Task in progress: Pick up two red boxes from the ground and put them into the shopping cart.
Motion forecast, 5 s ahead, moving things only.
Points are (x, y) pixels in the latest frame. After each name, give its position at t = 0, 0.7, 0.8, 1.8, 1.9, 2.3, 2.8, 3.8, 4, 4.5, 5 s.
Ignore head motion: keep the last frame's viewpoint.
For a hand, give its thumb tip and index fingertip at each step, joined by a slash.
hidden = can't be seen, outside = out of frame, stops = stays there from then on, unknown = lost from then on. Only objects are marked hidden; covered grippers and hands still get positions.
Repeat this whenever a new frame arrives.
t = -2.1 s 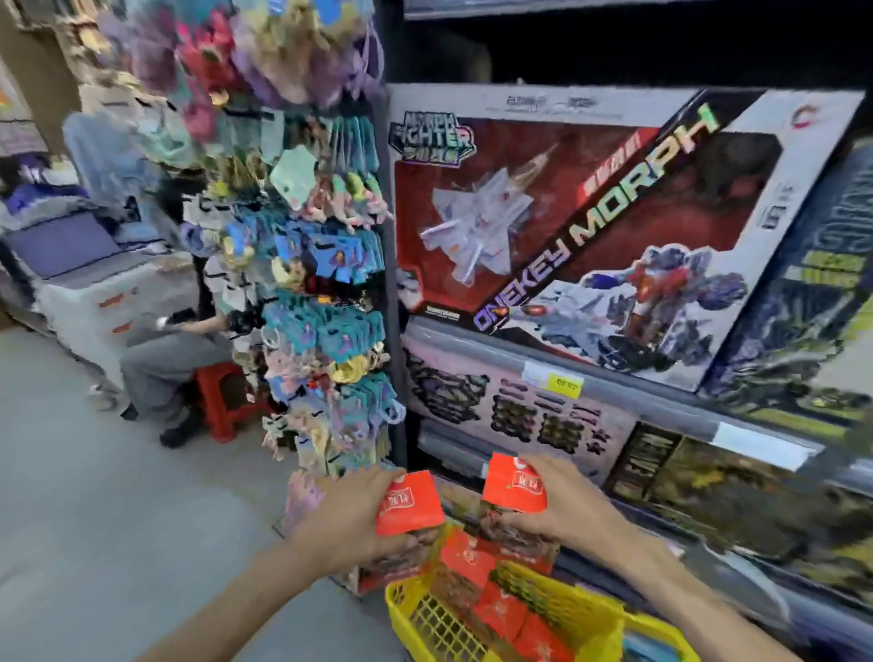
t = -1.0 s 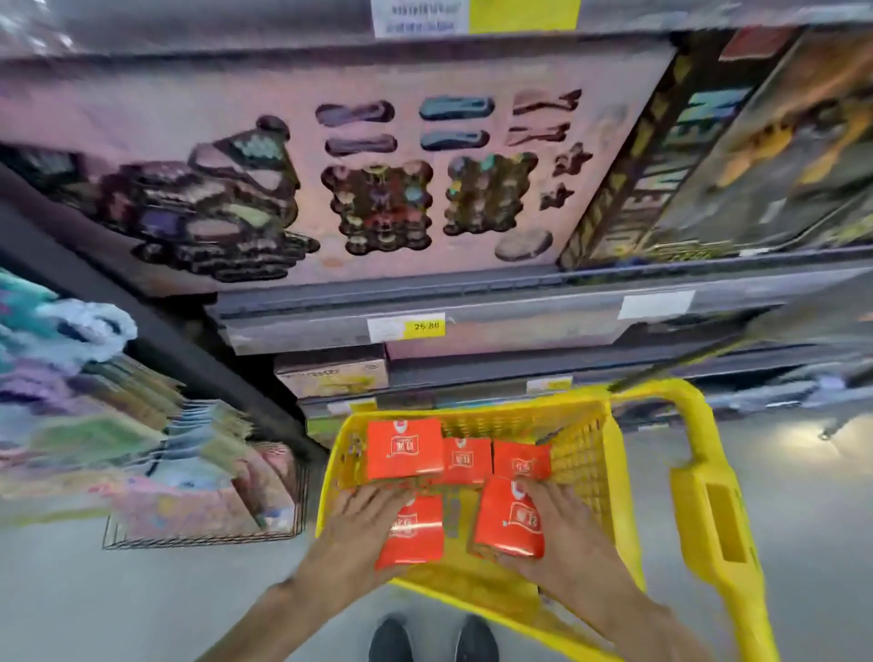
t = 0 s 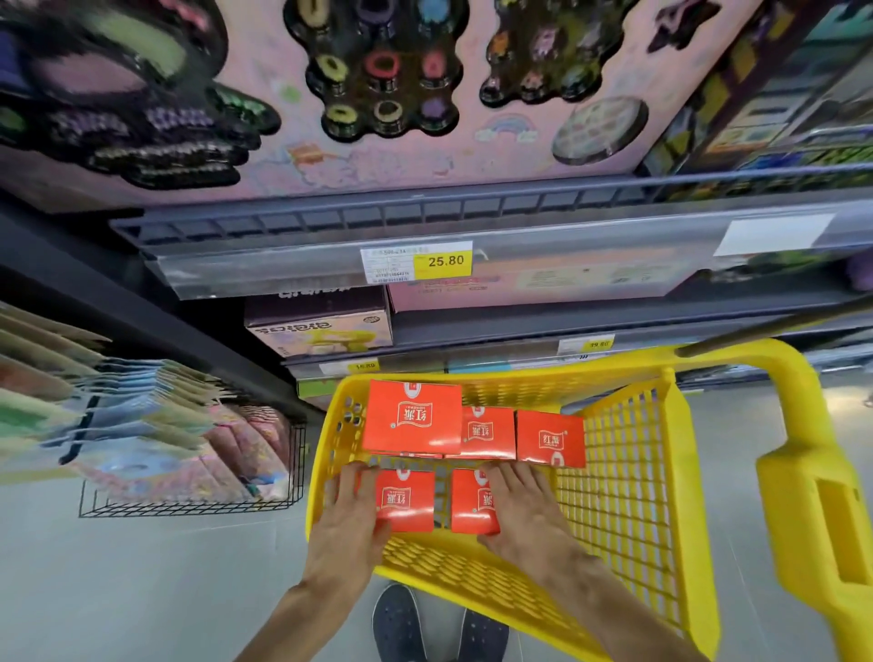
left hand: (392, 541)/(383, 477) (399, 507)/(363, 457) (401, 505)/(360, 455) unknown

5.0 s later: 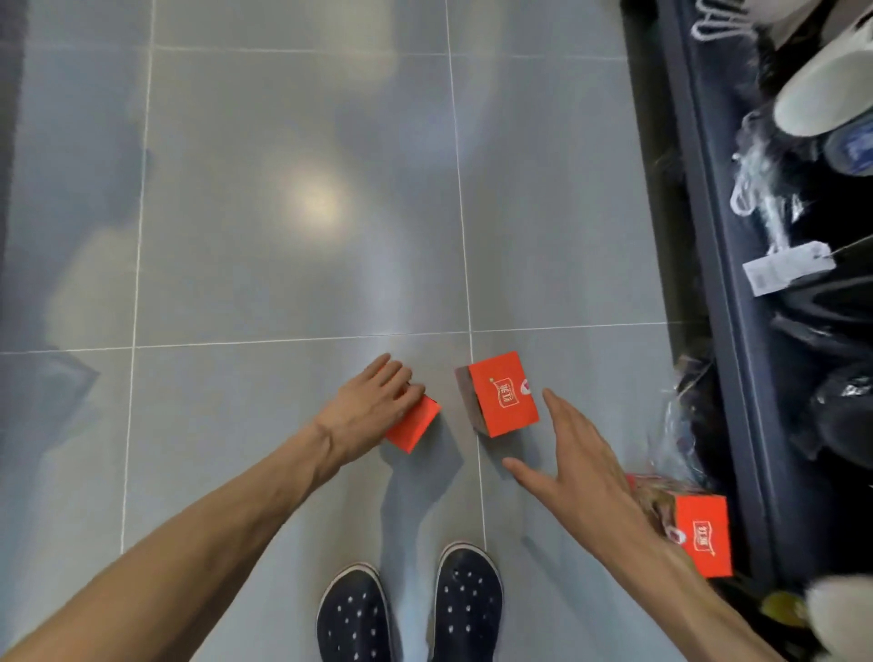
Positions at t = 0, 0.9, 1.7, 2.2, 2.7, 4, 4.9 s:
red box: (411, 420) (270, 429) hidden hidden hidden hidden hidden
red box: (499, 394) (463, 371) hidden hidden hidden hidden hidden
left hand: (370, 421)/(407, 392) (256, 487)/(223, 386) unknown
right hand: (507, 457)/(540, 386) (439, 412)/(477, 341) unknown

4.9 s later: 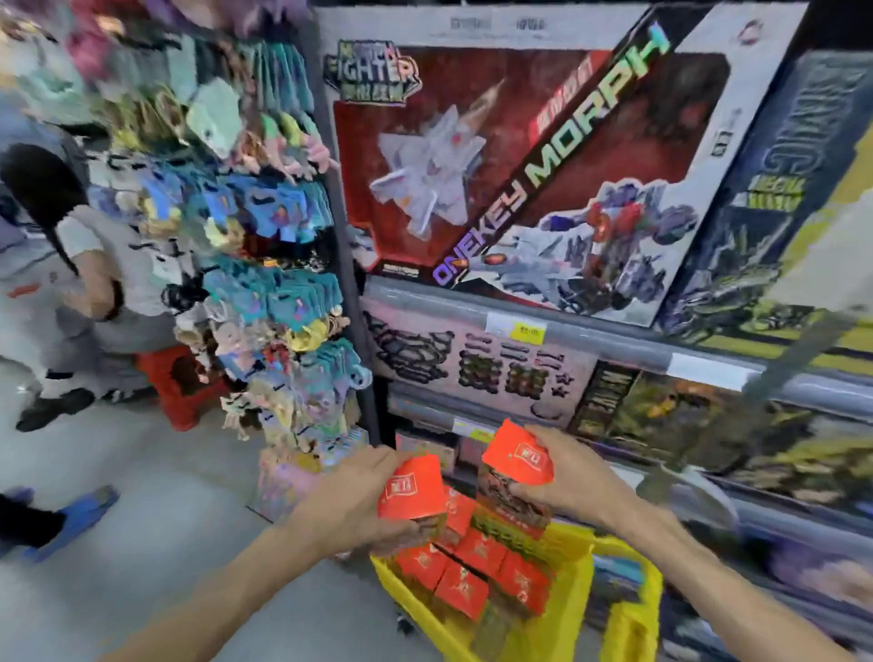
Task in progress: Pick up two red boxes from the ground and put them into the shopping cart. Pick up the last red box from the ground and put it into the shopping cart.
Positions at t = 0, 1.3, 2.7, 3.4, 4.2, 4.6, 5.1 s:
red box: (412, 502) (502, 483) (508, 535) hidden hidden hidden hidden
red box: (516, 475) (498, 601) (509, 602) hidden hidden hidden hidden
left hand: (424, 523)/(412, 451) (501, 504)/(507, 464) (500, 556)/(512, 512) (679, 651)/(739, 583) unknown
right hand: (508, 490)/(522, 429) (503, 626)/(509, 576) (507, 642)/(512, 623) outside unknown

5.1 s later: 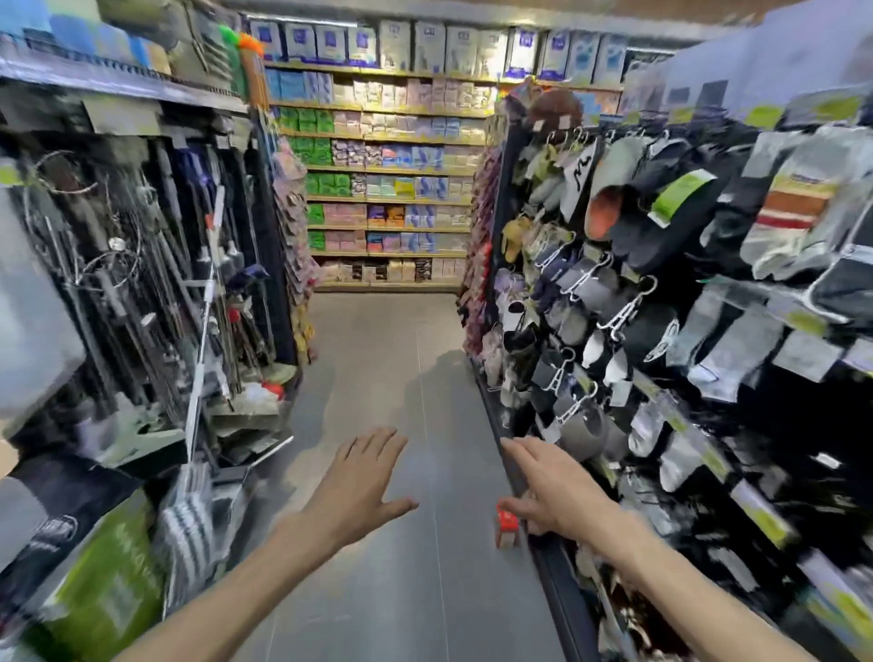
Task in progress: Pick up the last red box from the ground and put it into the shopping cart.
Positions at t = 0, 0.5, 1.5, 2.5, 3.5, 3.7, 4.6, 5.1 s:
red box: (507, 527) (507, 527) (507, 527) (474, 431) (344, 270) (311, 284) outside hidden
left hand: (418, 501)/(404, 438) (446, 352)/(438, 324) (457, 422)/(459, 410) (433, 411)/(433, 403) (316, 285)/(289, 270) (292, 309)/(249, 302) unknown
right hand: (498, 502)/(505, 437) (487, 356)/(495, 327) (480, 455)/(496, 452) (466, 420)/(481, 422) (349, 265)/(333, 255) (320, 279)/(291, 269) outside unknown

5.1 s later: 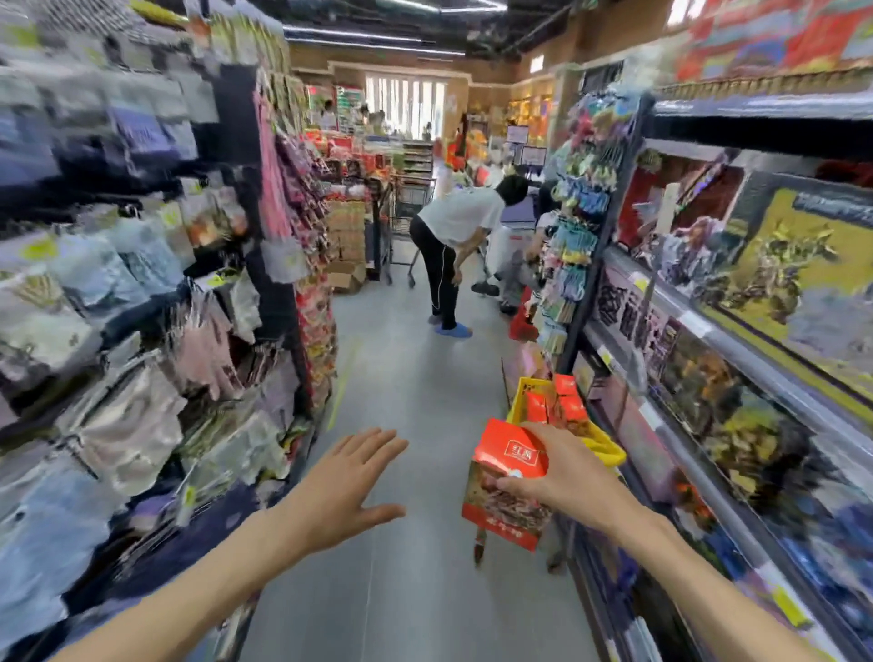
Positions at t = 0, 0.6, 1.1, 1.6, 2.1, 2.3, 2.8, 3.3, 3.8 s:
red box: (507, 483) (477, 295) (525, 265) (574, 287) (582, 349) (583, 375) (583, 384) (579, 406) (572, 423)
left hand: (407, 504)/(405, 435) (424, 303)/(426, 280) (485, 270)/(494, 254) (553, 282)/(572, 275) (564, 321)/(587, 324) (569, 331)/(591, 335) (562, 350)/(583, 355) (563, 366)/(581, 374) (560, 371)/(579, 380)
right hand: (495, 483)/(514, 437) (469, 290)/(486, 277) (517, 261)/(533, 258) (566, 283)/(593, 286) (574, 341)/(600, 362) (569, 369)/(594, 385) (570, 378)/(596, 393) (566, 403)/(593, 413) (560, 425)/(587, 426)

